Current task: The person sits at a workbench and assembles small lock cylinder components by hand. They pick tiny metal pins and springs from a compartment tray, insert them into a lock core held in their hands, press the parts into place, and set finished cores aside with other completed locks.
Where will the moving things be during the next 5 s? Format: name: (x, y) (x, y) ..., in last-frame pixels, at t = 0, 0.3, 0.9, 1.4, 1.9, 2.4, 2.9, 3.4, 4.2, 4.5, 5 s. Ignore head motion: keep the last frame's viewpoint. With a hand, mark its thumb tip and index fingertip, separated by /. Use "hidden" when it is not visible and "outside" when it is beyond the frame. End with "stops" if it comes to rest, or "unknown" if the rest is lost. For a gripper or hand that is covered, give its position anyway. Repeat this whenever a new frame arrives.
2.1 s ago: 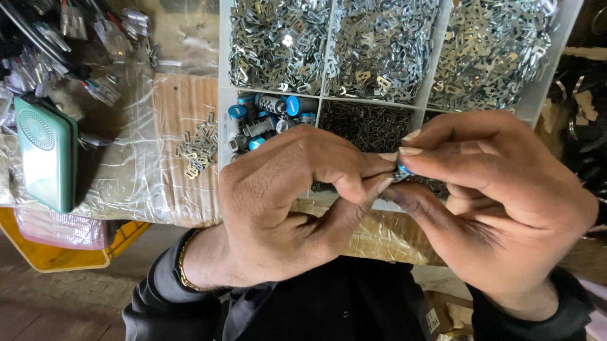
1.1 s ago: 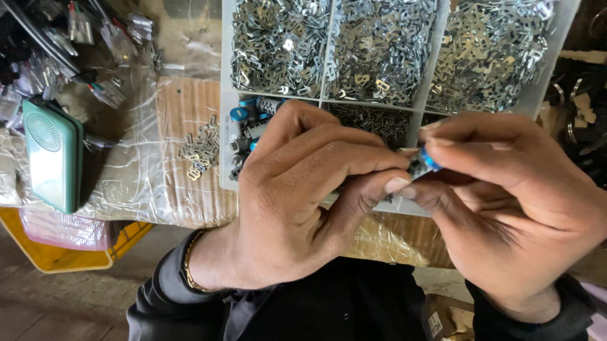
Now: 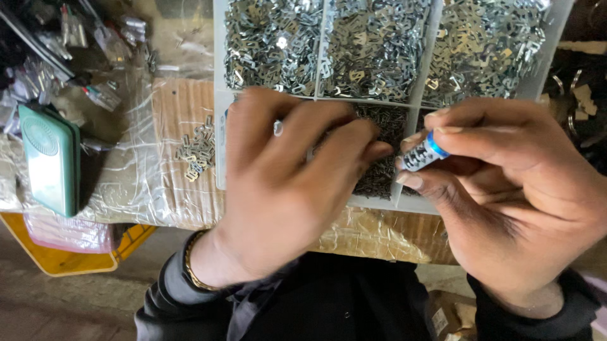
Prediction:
grey lock core with blue cap: (424, 152) (423, 152) (421, 154) (427, 153) (421, 170) (426, 153) (418, 168) (383, 210) (429, 288) (472, 273) (542, 235)
pair of black-headed keys on a ring: hidden hidden hidden hidden hidden hidden hidden hidden hidden (329, 310) (505, 249)
left hand: (389, 144)/(367, 125) (374, 163)/(370, 149) (369, 169)/(369, 162) (382, 162)/(364, 147) (397, 185)/(376, 168) (384, 154)/(366, 139) (378, 192)/(368, 173) (359, 195)/(340, 172) outside (344, 282)/(349, 277) (403, 274)/(412, 259)
right hand: (433, 161)/(452, 126) (428, 163)/(449, 127) (426, 163)/(445, 129) (421, 166)/(445, 129) (412, 182)/(437, 146) (430, 163)/(450, 125) (410, 178)/(442, 143) (375, 209)/(400, 193) (415, 299)/(444, 286) (462, 288)/(502, 269) (520, 250)/(579, 237)

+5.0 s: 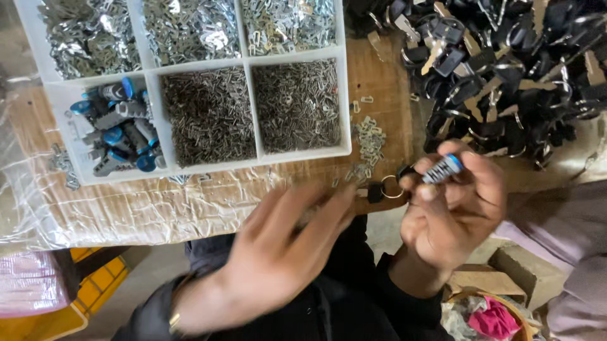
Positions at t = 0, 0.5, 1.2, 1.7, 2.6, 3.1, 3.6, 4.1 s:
grey lock core with blue cap: (442, 170) (402, 264) (368, 271) (362, 271) (280, 260) (304, 261) (281, 252) (262, 292)
left hand: (324, 238)/(325, 219) (193, 291)/(191, 292) (297, 233)/(321, 191) (308, 227)/(323, 198) (246, 283)/(241, 272) (235, 230)/(222, 193) (231, 268)/(219, 270) (231, 290)/(223, 265)
right hand: (428, 189)/(470, 163) (398, 273)/(421, 234) (361, 290)/(377, 262) (356, 292)/(370, 264) (289, 285)/(284, 254) (303, 276)/(307, 245) (283, 270)/(286, 233) (271, 291)/(263, 268)

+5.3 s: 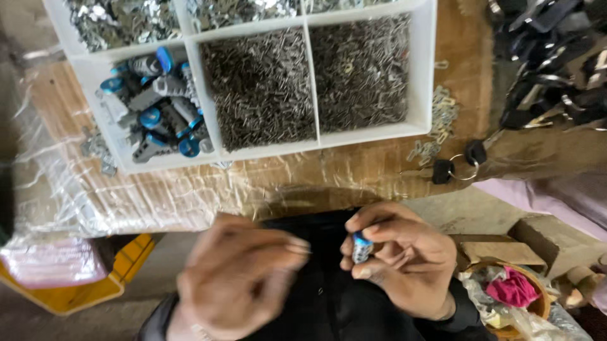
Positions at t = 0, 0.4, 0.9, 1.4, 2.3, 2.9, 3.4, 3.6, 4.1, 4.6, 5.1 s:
grey lock core with blue cap: (361, 248) (340, 260) (334, 243) (346, 249) (318, 235) (306, 260) (318, 250) (305, 251) (332, 248) (340, 236) (309, 250)
left hand: (303, 248)/(299, 246) (328, 275)/(326, 267) (296, 205)/(264, 160) (277, 246)/(286, 231) (288, 269)/(277, 257) (200, 197)/(134, 156) (231, 221)/(172, 180) (229, 229)/(185, 191) (201, 237)/(193, 235) (326, 247)/(321, 247) (289, 253)/(274, 231)
right hand: (357, 266)/(365, 230) (355, 267)/(346, 238) (339, 264)/(337, 228) (348, 263)/(352, 228) (324, 252)/(324, 224) (310, 272)/(307, 239) (319, 266)/(319, 239) (310, 269)/(308, 241) (330, 267)/(332, 230) (341, 250)/(342, 219) (315, 265)/(308, 236)

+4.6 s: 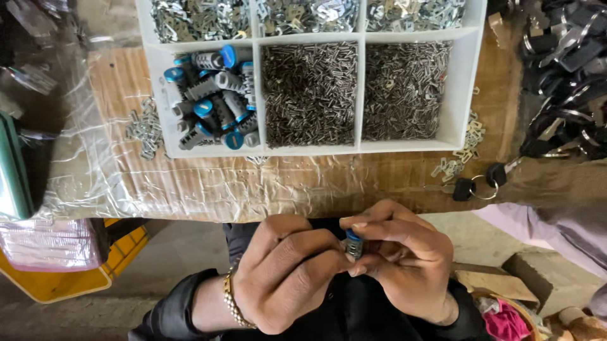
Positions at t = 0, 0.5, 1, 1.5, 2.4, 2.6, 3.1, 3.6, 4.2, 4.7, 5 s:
grey lock core with blue cap: (353, 244) (322, 255) (365, 241) (347, 235) (480, 221) (351, 234) hidden hidden hidden hidden hidden
pair of black-headed keys on a ring: (481, 184) (481, 184) (481, 184) (481, 184) (424, 264) (282, 238) hidden hidden hidden hidden hidden
grey lock core with blue cap: hidden hidden hidden hidden hidden hidden hidden (221, 119) (377, 80) (369, 89) (365, 108)
left hand: (344, 251)/(342, 250) (305, 254)/(296, 231) (266, 224)/(263, 223) (332, 249)/(329, 248) (414, 254)/(421, 217) (300, 251)/(289, 235) (274, 297)/(277, 282) (240, 141)/(227, 137) (314, 104)/(309, 91) (330, 121)/(324, 99) (338, 110)/(322, 83)
right hand: (353, 259)/(357, 228) (326, 271)/(323, 240) (358, 261)/(370, 219) (354, 252)/(358, 222) (476, 212)/(444, 208) (383, 242)/(384, 234) (338, 297)/(342, 227) (318, 120)/(299, 78) (390, 76)/(383, 54) (371, 110)/(386, 54) (372, 116)/(381, 79)

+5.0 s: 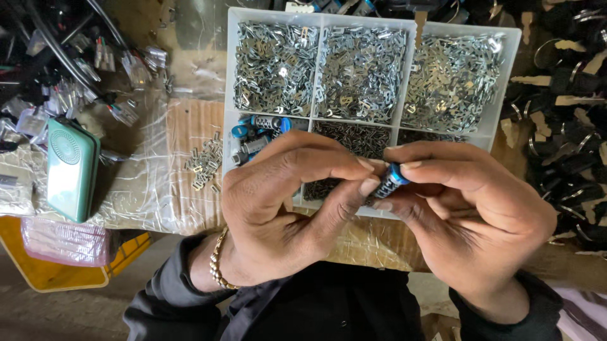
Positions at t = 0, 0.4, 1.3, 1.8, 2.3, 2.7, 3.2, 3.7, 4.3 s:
grey lock core with blue cap: (391, 181) (393, 186) (399, 170) (395, 179) (398, 165) (395, 177) (395, 180) (393, 180) (404, 166)
left hand: (370, 184)/(361, 163) (367, 193)/(355, 175) (363, 178)/(361, 165) (367, 190)/(359, 173) (373, 157)/(361, 145) (367, 185)/(365, 173) (373, 193)/(356, 193) (360, 195)/(343, 189) (375, 179)/(366, 167)
right hand: (396, 188)/(406, 161) (393, 192)/(410, 170) (402, 183)/(420, 150) (399, 186)/(412, 165) (400, 179)/(413, 148) (400, 183)/(413, 158) (394, 188)/(412, 171) (397, 189)/(411, 169) (406, 181)/(422, 147)

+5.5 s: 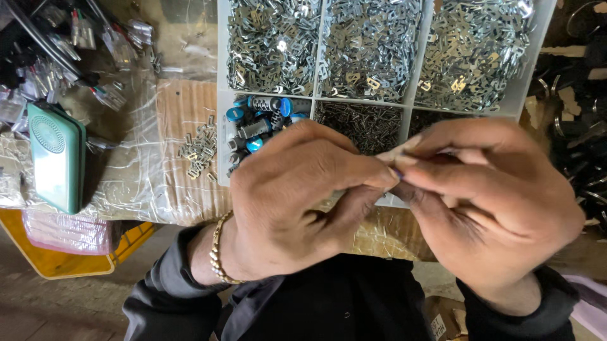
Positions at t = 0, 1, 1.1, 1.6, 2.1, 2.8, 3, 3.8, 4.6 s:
grey lock core with blue cap: (397, 174) (408, 173) (401, 177) (423, 144) (417, 166) (407, 165) (405, 157) (423, 151) (380, 187)
left hand: (385, 178)/(383, 169) (378, 185)/(378, 178) (384, 182)/(380, 169) (372, 165)/(371, 153) (382, 182)/(376, 171) (388, 176)/(386, 154) (373, 141)/(365, 122) (380, 143)/(365, 132) (356, 170)/(345, 166)
right hand: (395, 174)/(411, 157) (403, 182)/(426, 161) (401, 183)/(420, 163) (424, 160)/(446, 122) (408, 176)/(440, 151) (412, 167)/(425, 148) (410, 167)/(424, 136) (422, 158)/(444, 129) (399, 185)/(411, 165)

